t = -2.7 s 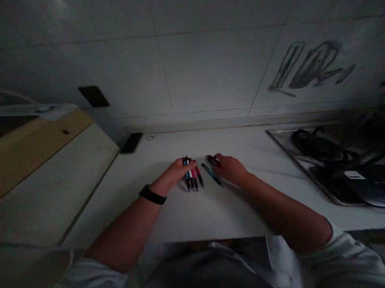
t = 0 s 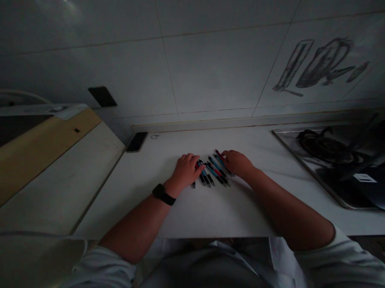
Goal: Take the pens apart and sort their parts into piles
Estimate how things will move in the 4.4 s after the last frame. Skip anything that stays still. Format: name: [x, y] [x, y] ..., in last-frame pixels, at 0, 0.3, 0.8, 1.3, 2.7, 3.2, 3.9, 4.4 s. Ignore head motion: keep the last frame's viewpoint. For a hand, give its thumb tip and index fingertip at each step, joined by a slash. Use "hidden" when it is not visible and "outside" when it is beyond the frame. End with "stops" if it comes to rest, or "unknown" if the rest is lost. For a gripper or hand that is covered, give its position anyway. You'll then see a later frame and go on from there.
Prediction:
red pen barrel: [221, 160] [220, 161] [219, 166] hidden [221, 178] [224, 178] [209, 161] [202, 154]
bunch of red and blue pens: [211, 172] [211, 172] [209, 175] [209, 179] stops
black pen grip section: hidden hidden hidden hidden [224, 191] [228, 191] [218, 166] [215, 154]
left hand: [204, 166]/[202, 160] [209, 167]/[204, 161] [209, 169]/[206, 158] [210, 172]/[211, 158] [214, 176]/[213, 165] [200, 162]/[201, 156] [202, 165]/[203, 155] [193, 154]/[193, 154]
right hand: [224, 158]/[222, 156] [223, 164]/[220, 159] [217, 162]/[213, 155] [214, 167]/[210, 165] [220, 170]/[217, 166] [220, 170]/[219, 164] [213, 162]/[208, 161] [215, 158]/[212, 154]

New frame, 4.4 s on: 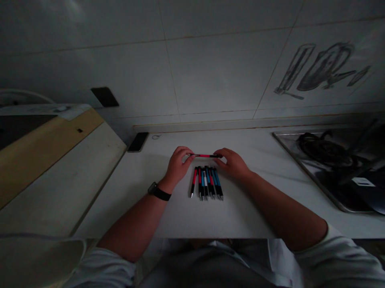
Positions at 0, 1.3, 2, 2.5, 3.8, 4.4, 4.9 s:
red pen barrel: [203, 156] [202, 155] [202, 155] [201, 155] [196, 153] [191, 156] [186, 153]
black pen grip section: [215, 156] [213, 155] [212, 155] [212, 155] [219, 154] [223, 154] [223, 154]
left hand: [194, 156]/[194, 155] [192, 155]/[192, 154] [192, 155]/[192, 154] [192, 154]/[192, 154] [189, 152]/[189, 152] [186, 153]/[188, 152] [181, 150]/[180, 146]
right hand: [215, 160]/[213, 155] [215, 158]/[215, 155] [216, 157]/[215, 158] [217, 156]/[216, 155] [219, 156]/[217, 155] [223, 157]/[221, 155] [223, 156]/[221, 155]

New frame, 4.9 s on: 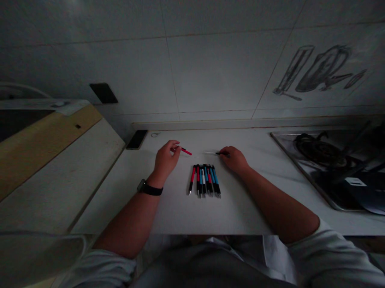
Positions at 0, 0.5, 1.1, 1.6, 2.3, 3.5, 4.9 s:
red pen barrel: [185, 151] [157, 162] [158, 171] [160, 173] [143, 176] [145, 173] [145, 173]
black pen grip section: [221, 153] [223, 152] [223, 153] [223, 153] [223, 148] [203, 156] [194, 149]
thin pen ink refill: [210, 152] [209, 152] [209, 153] [209, 152] hidden [219, 149] [227, 140]
left hand: [180, 148]/[179, 144] [157, 152]/[158, 152] [157, 164]/[156, 165] [160, 166]/[161, 165] [147, 168]/[147, 168] [201, 159]/[201, 157] [193, 153]/[191, 151]
right hand: [222, 155]/[220, 154] [223, 155]/[221, 154] [222, 155]/[220, 154] [223, 156]/[220, 154] [222, 151]/[221, 149] [213, 154]/[214, 152] [226, 143]/[227, 144]

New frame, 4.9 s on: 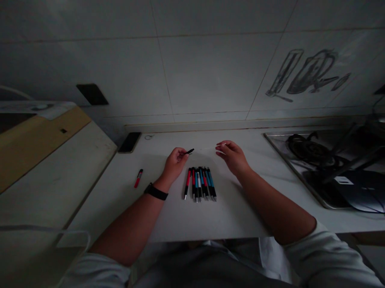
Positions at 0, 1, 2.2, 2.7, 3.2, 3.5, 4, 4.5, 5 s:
black pen grip section: [189, 152] [190, 152] [184, 147] [184, 147] [184, 146] [183, 146] [185, 147] [187, 148] [188, 149]
thin pen ink refill: [221, 144] [210, 140] hidden [214, 148] stops
small dark pen spring: hidden hidden [189, 144] hidden hidden hidden [203, 148] stops
left hand: [188, 155]/[186, 153] [189, 156]/[187, 154] [184, 151]/[181, 150] [184, 151]/[182, 150] [183, 150]/[180, 149] [183, 150]/[180, 149] [184, 151]/[181, 150] stops
right hand: [221, 145]/[222, 146] [209, 143]/[208, 140] [186, 148]/[188, 148] [206, 147]/[204, 148] [194, 156]/[193, 155] [195, 158]/[193, 159] [229, 135]/[228, 135] [228, 145]/[226, 144] [228, 145]/[227, 144]

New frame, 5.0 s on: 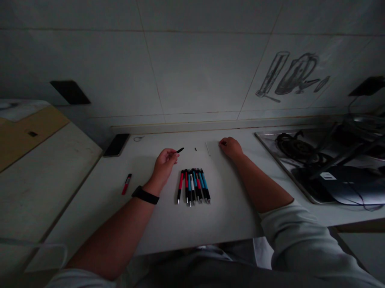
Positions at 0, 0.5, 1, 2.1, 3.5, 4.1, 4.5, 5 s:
black pen grip section: [180, 150] [181, 151] [184, 154] [192, 158] stops
left hand: [178, 154]/[176, 153] [180, 156]/[177, 154] [181, 156]/[179, 155] [186, 161]/[186, 158] [187, 161]/[185, 161] [186, 161]/[183, 160] [148, 144]/[150, 143] [140, 149]/[143, 149]
right hand: [221, 145]/[220, 144] [219, 145]/[218, 145] [222, 142]/[221, 138] [197, 158]/[196, 163] [197, 158]/[197, 160] stops

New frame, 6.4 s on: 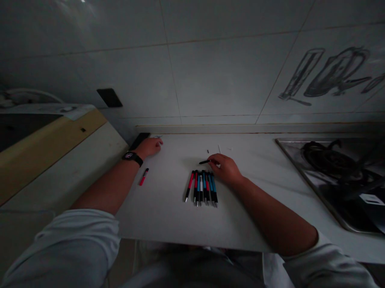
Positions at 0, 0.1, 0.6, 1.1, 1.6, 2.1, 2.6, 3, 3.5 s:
black pen grip section: [205, 162] [204, 162] [204, 163] [204, 163] [202, 166] [172, 147] [172, 148] stops
right hand: [211, 163]/[207, 161] [210, 163]/[207, 161] [210, 163]/[207, 162] [209, 163]/[207, 162] [206, 165]/[206, 165] [209, 161]/[208, 162] [209, 162]/[207, 163] [210, 162]/[208, 162] [221, 151]/[219, 152]

